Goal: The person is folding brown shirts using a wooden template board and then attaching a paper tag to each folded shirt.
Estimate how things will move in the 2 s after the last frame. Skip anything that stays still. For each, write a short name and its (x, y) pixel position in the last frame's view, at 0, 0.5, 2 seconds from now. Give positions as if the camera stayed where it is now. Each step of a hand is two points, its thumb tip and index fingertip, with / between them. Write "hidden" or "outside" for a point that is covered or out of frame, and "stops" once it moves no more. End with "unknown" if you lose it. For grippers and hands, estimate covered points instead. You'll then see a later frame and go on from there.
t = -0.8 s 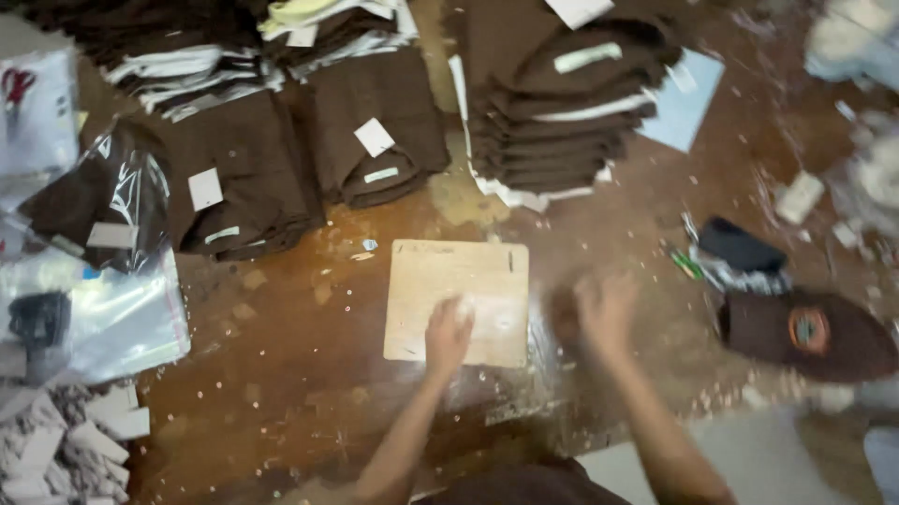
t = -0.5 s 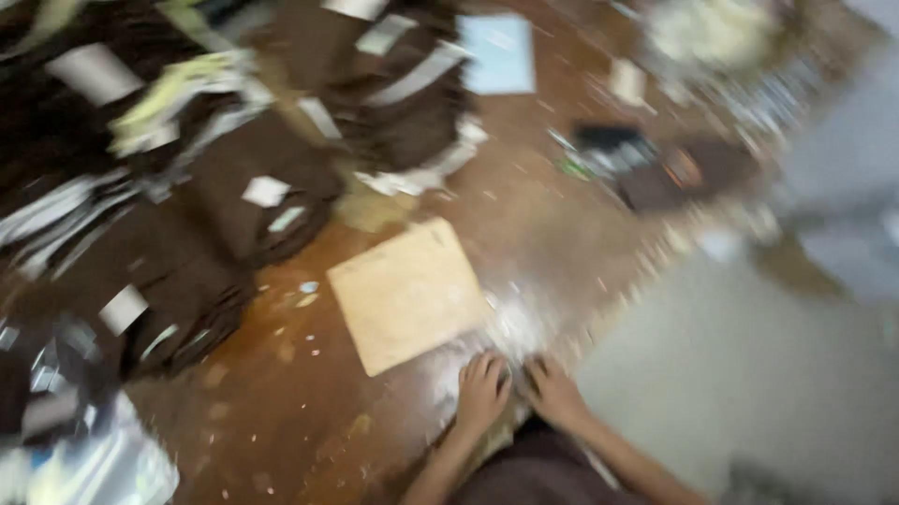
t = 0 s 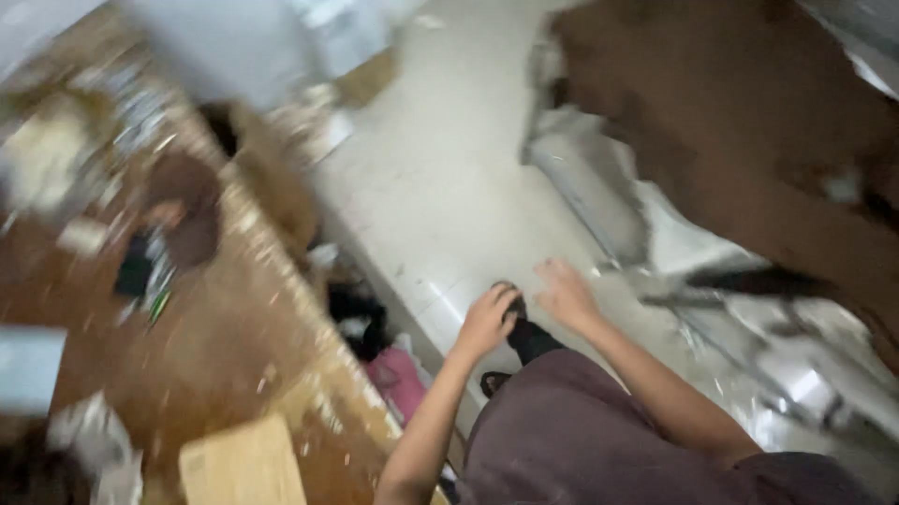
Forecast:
brown shirt: (716, 112) (716, 112) (457, 384)
left hand: (516, 315)/(520, 292) (574, 110)/(562, 108) outside/(427, 504)
right hand: (536, 294)/(534, 267) (693, 222)/(707, 188) (470, 299)/(452, 302)

